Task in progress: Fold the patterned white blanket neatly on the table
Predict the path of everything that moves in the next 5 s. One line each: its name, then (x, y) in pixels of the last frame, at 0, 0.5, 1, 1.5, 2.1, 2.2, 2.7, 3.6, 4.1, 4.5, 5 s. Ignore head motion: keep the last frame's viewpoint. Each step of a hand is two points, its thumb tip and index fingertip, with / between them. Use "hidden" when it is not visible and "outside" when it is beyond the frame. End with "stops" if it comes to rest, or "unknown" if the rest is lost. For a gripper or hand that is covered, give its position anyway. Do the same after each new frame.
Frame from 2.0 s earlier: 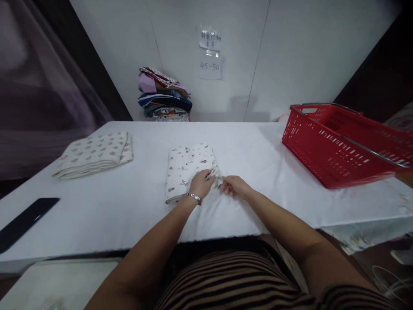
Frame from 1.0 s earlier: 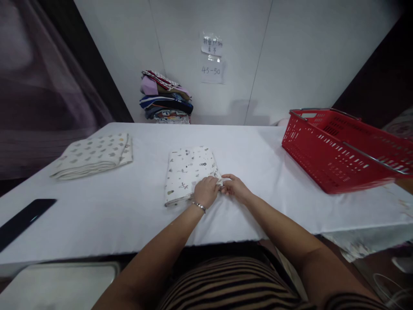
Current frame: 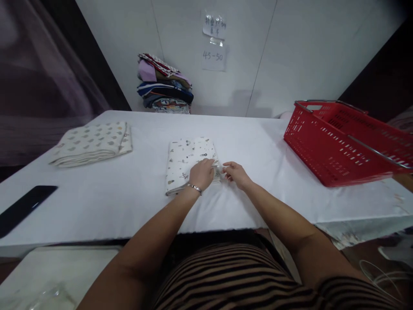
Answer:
left hand: (212, 169)/(215, 163) (214, 176)/(219, 173) (216, 180)/(220, 179) (192, 189)/(197, 180) (176, 188)/(178, 184) (178, 179)/(179, 176) (186, 176)/(180, 166) (187, 149)/(181, 144) (186, 163)/(182, 155) (178, 166)/(174, 159) (176, 163)/(172, 165)
right hand: (222, 169)/(223, 168) (216, 180)/(222, 180) (222, 171)/(221, 169) (217, 177)/(216, 171) (215, 179)/(214, 171) (208, 178)/(206, 166) (193, 175)/(197, 164) (194, 147)/(200, 140) (197, 173)/(202, 162) (205, 168)/(208, 159) (209, 155)/(213, 156)

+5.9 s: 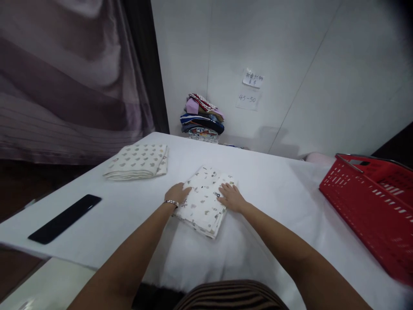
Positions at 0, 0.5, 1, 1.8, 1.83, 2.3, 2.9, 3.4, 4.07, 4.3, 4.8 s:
white blanket with small mixed prints: (207, 198) (206, 199) (214, 201) (213, 200) (213, 201) (212, 201) (214, 201) (219, 201) stops
left hand: (190, 188)/(185, 187) (184, 199)/(178, 194) (196, 185)/(196, 176) (205, 198)/(197, 186) (205, 200)/(197, 187) (196, 206)/(190, 194) (190, 205)/(182, 204) (197, 214)/(184, 205) (196, 229)/(198, 226) (196, 225)/(196, 228) (197, 232)/(196, 233)
right hand: (218, 198)/(218, 189) (223, 184)/(226, 174) (243, 207)/(246, 207) (223, 195)/(226, 185) (223, 196)/(226, 186) (231, 201)/(232, 191) (244, 204)/(249, 197) (249, 203)/(253, 196) (213, 226)/(211, 226) stops

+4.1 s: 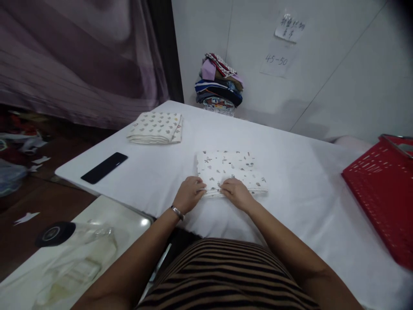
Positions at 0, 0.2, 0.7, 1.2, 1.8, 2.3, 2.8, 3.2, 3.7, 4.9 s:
left hand: (205, 190)/(207, 189) (205, 187)/(205, 190) (206, 193)/(205, 193) (206, 189)/(205, 192) (204, 197)/(206, 192) (201, 197)/(204, 193) (213, 179)/(213, 169) (214, 185)/(213, 173) stops
right hand: (221, 190)/(218, 190) (221, 188)/(220, 191) (220, 188)/(219, 191) (221, 190)/(219, 192) (220, 193)/(216, 193) (219, 195)/(216, 196) (219, 198)/(212, 195) (211, 170)/(205, 161) (192, 163)/(194, 154) (217, 160)/(221, 151)

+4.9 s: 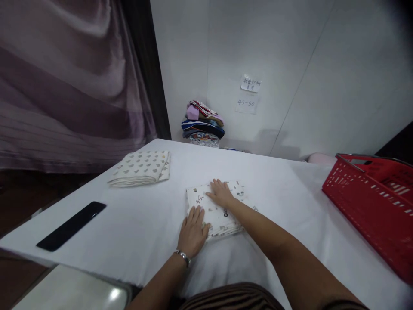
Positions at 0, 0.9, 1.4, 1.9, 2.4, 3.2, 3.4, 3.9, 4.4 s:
white blanket with small mixed prints: (219, 208) (221, 205) (232, 211) (232, 215) (232, 216) (230, 215) (231, 215) stops
left hand: (207, 223)/(204, 210) (203, 221)/(191, 207) (210, 225)/(200, 208) (208, 227)/(198, 211) (207, 229)/(198, 213) (206, 229)/(197, 214) (206, 228)/(198, 214) (206, 228)/(198, 213) (205, 225)/(195, 215)
right hand: (208, 194)/(211, 183) (247, 201)/(248, 199) (261, 218)/(259, 216) (238, 227)/(235, 208) (213, 219)/(209, 202) (201, 204)/(201, 191) (216, 199)/(217, 187) (236, 194)/(238, 188) unknown

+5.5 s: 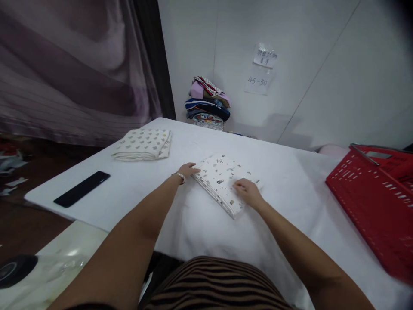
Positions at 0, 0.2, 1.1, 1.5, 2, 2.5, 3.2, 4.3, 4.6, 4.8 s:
left hand: (199, 171)/(196, 165) (199, 172)/(196, 165) (202, 180)/(205, 178) (202, 177)/(203, 179) (200, 180)/(204, 179) (200, 178)/(203, 180) (199, 180)/(201, 182) (196, 171)/(194, 170) (193, 169)/(193, 171) (191, 171)/(191, 173)
right hand: (236, 185)/(234, 186) (220, 191)/(220, 192) (221, 189)/(217, 191) (219, 192)/(215, 195) (217, 193)/(216, 194) (217, 194)/(215, 196) (216, 198)/(216, 198) (216, 201)/(210, 191) stops

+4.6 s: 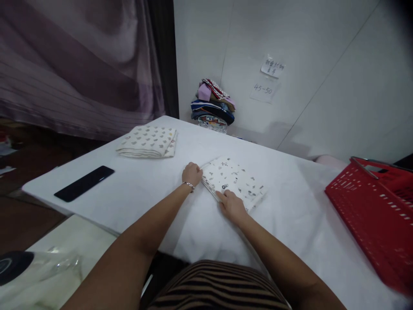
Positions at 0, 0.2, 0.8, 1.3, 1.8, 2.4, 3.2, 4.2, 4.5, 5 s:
left hand: (199, 170)/(199, 172) (197, 171)/(197, 173) (215, 174)/(219, 169) (217, 181)/(214, 171) (216, 182)/(213, 172) (215, 183)/(212, 173) (215, 182)/(213, 173) (225, 197)/(226, 188) (202, 182)/(201, 179) (201, 173)/(197, 176)
right hand: (222, 203)/(216, 193) (221, 204)/(216, 193) (221, 203)/(214, 192) (221, 196)/(216, 195) (220, 167)/(222, 159) (219, 166)/(222, 159) (257, 195)/(259, 186) (233, 230)/(231, 212) (235, 228)/(232, 213) (237, 226)/(232, 213)

